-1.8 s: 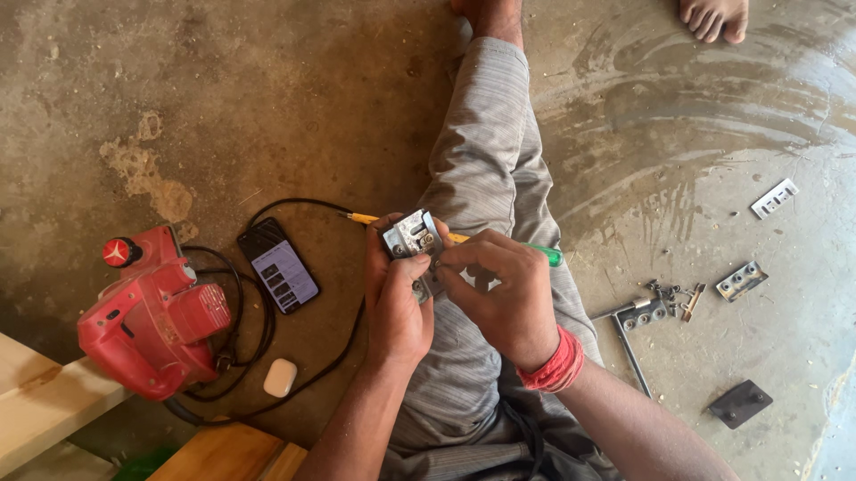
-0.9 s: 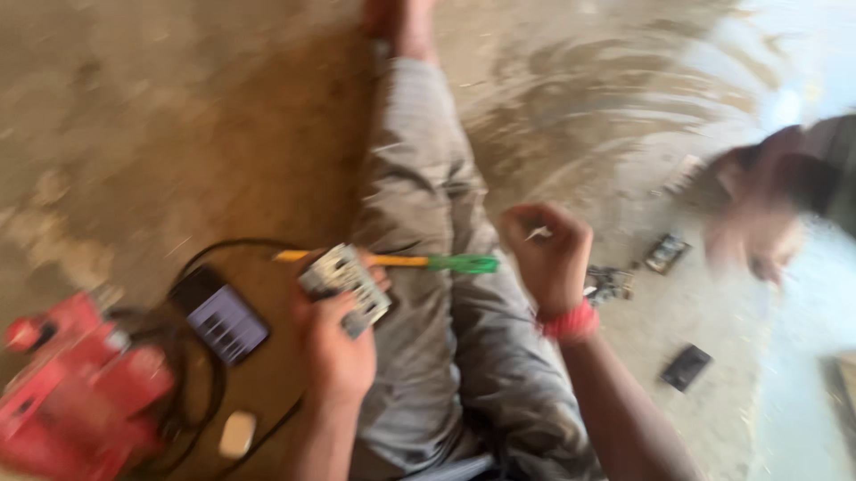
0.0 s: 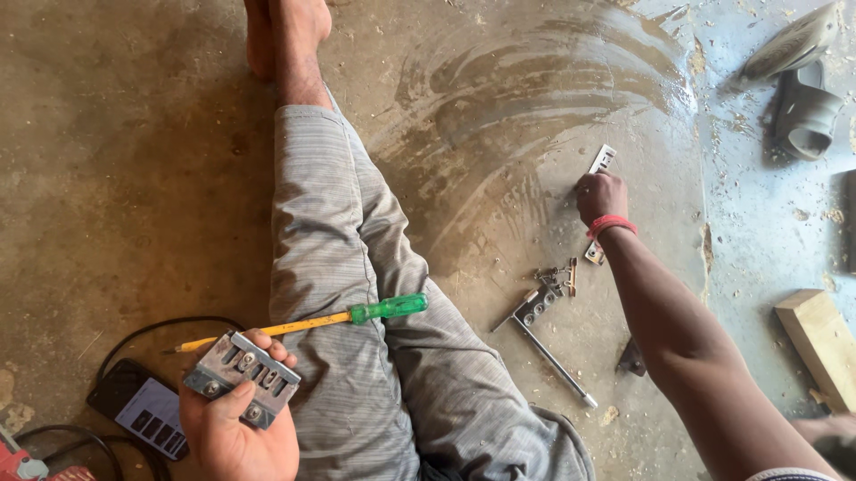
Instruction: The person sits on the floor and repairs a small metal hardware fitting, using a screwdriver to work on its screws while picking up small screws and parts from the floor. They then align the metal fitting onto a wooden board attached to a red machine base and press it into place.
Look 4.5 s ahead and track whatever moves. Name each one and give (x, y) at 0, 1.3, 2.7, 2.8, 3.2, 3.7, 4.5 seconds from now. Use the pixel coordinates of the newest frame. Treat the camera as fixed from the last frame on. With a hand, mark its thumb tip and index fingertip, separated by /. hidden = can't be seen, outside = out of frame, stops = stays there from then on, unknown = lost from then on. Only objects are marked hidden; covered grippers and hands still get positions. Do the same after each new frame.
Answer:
black blade-setting block: (238, 385) (282, 384) (275, 386) (276, 386) (282, 382) (276, 385) (275, 390)
slotted metal planer blade: (250, 369) (292, 371) (285, 373) (285, 372) (291, 368) (285, 370) (285, 375)
tiny screw: hidden (236, 451) (247, 443) (248, 442) (251, 437) (248, 439) (254, 448)
left hand: (243, 391)/(229, 341) (298, 407)/(275, 358) (295, 400)/(269, 359) (297, 400)/(271, 359) (302, 396)/(277, 356) (296, 400)/(274, 360) (299, 407)/(268, 364)
right hand: (579, 185)/(574, 182) (318, 405)/(308, 397) (317, 402)/(304, 391) (320, 403)/(304, 392) (326, 408)/(309, 388) (324, 414)/(305, 389) (320, 417)/(306, 393)

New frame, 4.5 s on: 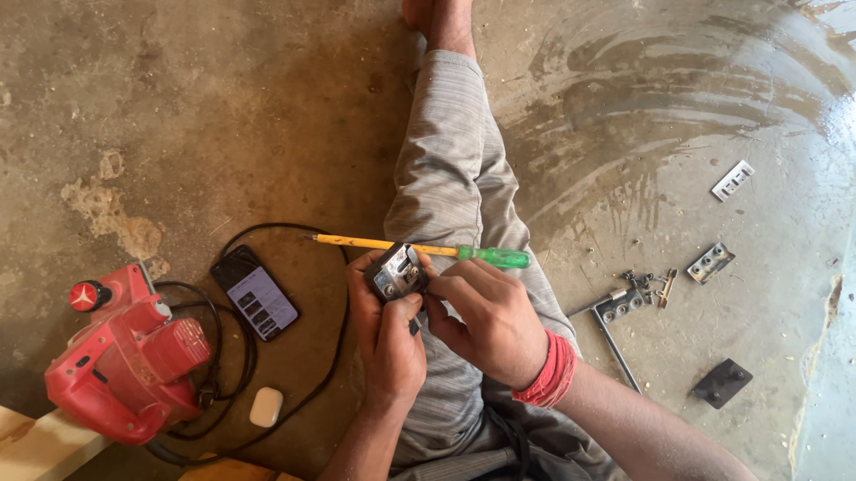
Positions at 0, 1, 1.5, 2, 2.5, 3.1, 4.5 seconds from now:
screwdriver with green handle and yellow shaft: (428, 250) (428, 250) (428, 250) (428, 250) (439, 254) (525, 320) (526, 318)
black blade-setting block: (397, 281) (393, 279) (390, 280) (389, 285) (324, 295) (362, 285) (369, 287)
slotted metal planer blade: (408, 271) (405, 271) (403, 271) (401, 276) (334, 283) (372, 279) (378, 281)
left hand: (413, 301)/(396, 258) (408, 298)/(394, 256) (406, 301)/(393, 258) (401, 305)/(387, 260) (327, 294)/(316, 258) (368, 286)/(357, 256) (375, 290)/(361, 259)
right hand: (432, 314)/(430, 287) (430, 306)/(429, 289) (430, 306)/(431, 288) (422, 309)/(421, 291) (475, 282)/(463, 262) (601, 360)/(562, 324) (593, 348)/(558, 322)

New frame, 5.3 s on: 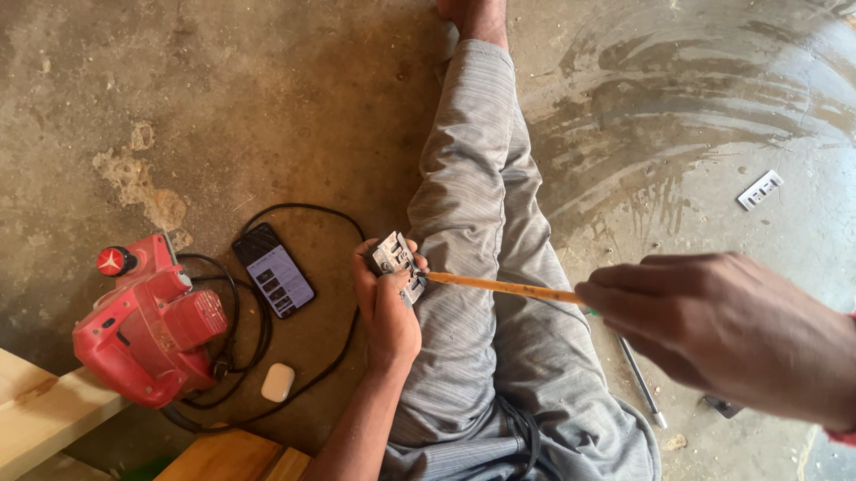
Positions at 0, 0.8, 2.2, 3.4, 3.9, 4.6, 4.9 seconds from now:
right hand: (618, 331)/(585, 299) (629, 313)/(610, 289) (613, 321)/(615, 296) (605, 332)/(649, 338) (622, 308)/(610, 291) (601, 312)/(625, 287) (617, 296)/(622, 264)

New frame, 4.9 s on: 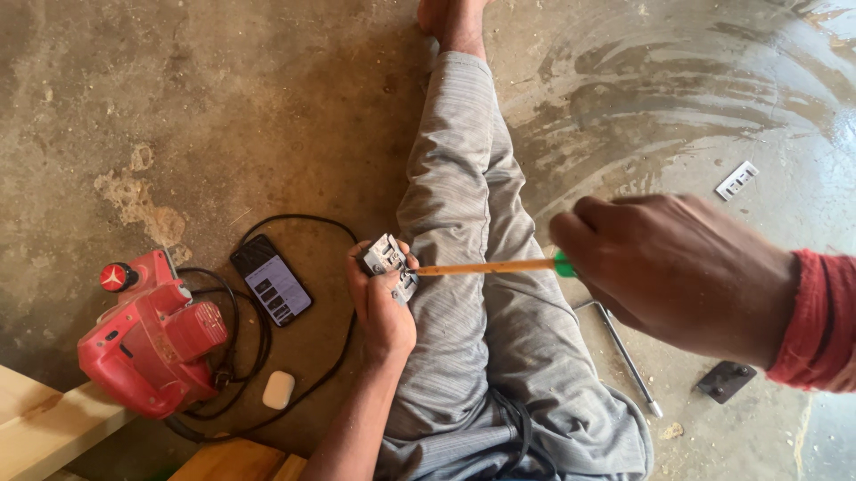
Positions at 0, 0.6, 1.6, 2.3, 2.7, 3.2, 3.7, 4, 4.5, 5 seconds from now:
screwdriver with green handle and yellow shaft: (511, 266) (494, 262) (504, 276) (530, 215) (563, 227) (536, 228) (532, 234) (531, 229) (534, 235) (533, 238)
black blade-setting block: (387, 269) (380, 270) (383, 271) (392, 201) (451, 213) (450, 227) stops
slotted metal planer blade: (396, 263) (387, 261) (392, 258) (407, 186) (459, 205) (461, 228) (462, 230) (466, 231) (462, 235) (460, 236)
left hand: (392, 276)/(382, 247) (386, 272)/(378, 244) (390, 275)/(380, 246) (401, 205)/(394, 175) (454, 204)/(454, 188) (424, 199)/(443, 203) (425, 197)/(449, 207) (439, 196)/(454, 206) (457, 226)/(457, 211) (456, 225)/(458, 213)
right hand: (578, 269)/(581, 239) (568, 276)/(578, 265) (566, 301)/(571, 265) (612, 246)/(644, 224) (636, 257)/(614, 229) (584, 229)/(580, 215) (572, 237)/(594, 239) (600, 247)/(581, 224) (608, 257)/(568, 225) (583, 252)/(563, 236)

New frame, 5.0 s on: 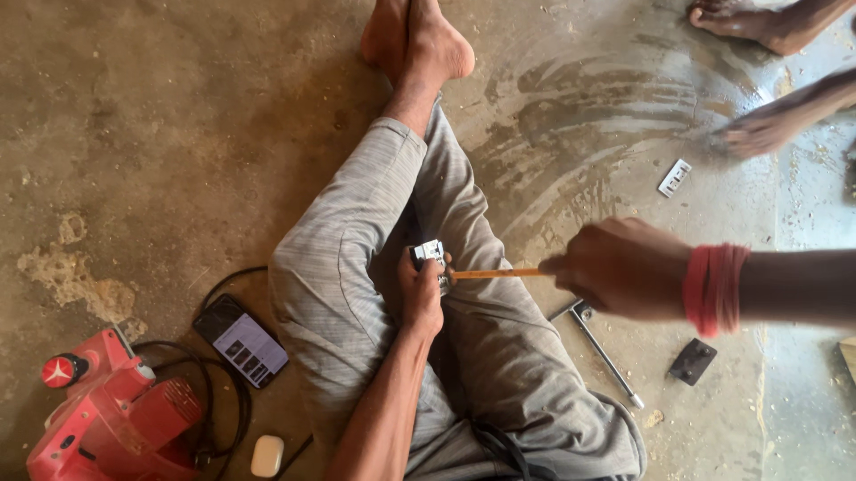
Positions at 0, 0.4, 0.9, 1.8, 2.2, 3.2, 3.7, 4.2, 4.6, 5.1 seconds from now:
screwdriver with green handle and yellow shaft: (515, 273) (538, 268) (541, 275) (530, 268) (577, 174) (533, 235) stops
black blade-setting block: (427, 265) (432, 265) (438, 264) (431, 263) (421, 263) (448, 271) (448, 267) (453, 267) (466, 270) (466, 268)
slotted metal planer blade: (436, 262) (441, 261) (443, 261) (437, 257) (419, 261) (537, 221) (596, 201) stops
slotted metal planer blade: (674, 178) (674, 178) (674, 178) (674, 178) (674, 178) (674, 178) (674, 178) (674, 185) (626, 191) (480, 264)
left hand: (437, 262)/(437, 250) (446, 262)/(442, 246) (457, 259)/(447, 248) (450, 269)/(440, 261) (438, 262)/(429, 244) (457, 256)/(461, 247) (453, 253)/(455, 245) (455, 253)/(459, 244) (452, 248)/(473, 250) (448, 242)/(488, 246)
right hand: (565, 287)/(545, 272) (603, 301)/(569, 267) (602, 314)/(569, 273) (598, 289)/(547, 263) (610, 228)/(612, 218) (595, 205)/(571, 211) (633, 178)/(637, 189) (656, 189)/(691, 172) (651, 185)/(652, 185) (498, 300)/(502, 284)

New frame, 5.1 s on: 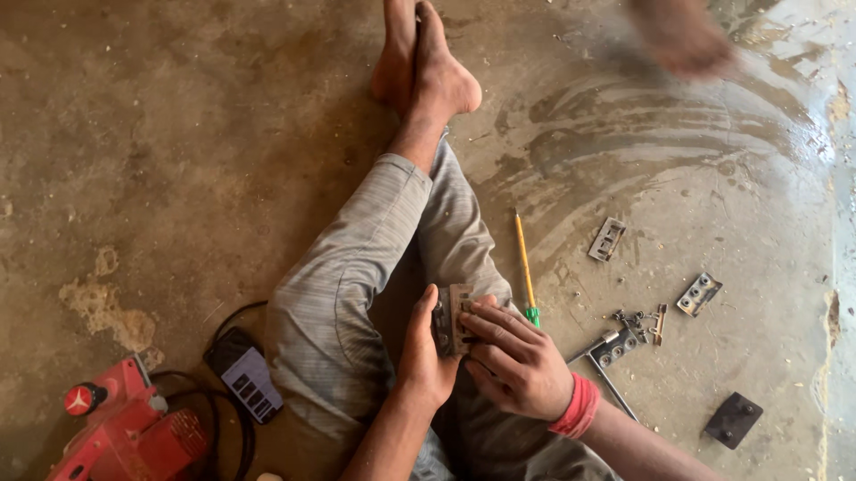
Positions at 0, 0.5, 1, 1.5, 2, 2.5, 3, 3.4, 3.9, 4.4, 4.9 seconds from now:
narrow brass-colored metal strip: (659, 323) (659, 323) (659, 323) (659, 323) (659, 323) (664, 314) (668, 304) (672, 294) (454, 320) stops
left hand: (427, 293)/(472, 296) (441, 301)/(472, 293) (469, 327)/(474, 296) (466, 330)/(471, 299) (455, 330)/(460, 301) (455, 325)/(458, 299) (457, 324)/(458, 296) (456, 326)/(460, 296) (450, 316)/(451, 289) stops
right hand: (473, 362)/(475, 346) (470, 368)/(471, 286) (475, 375)/(487, 267) (470, 372)/(471, 286) (475, 372)/(489, 278) (657, 322)/(666, 325) (657, 312)/(667, 317) (671, 287)/(673, 279) (463, 344)/(463, 335) (461, 327)/(461, 304) (468, 325)/(463, 315)

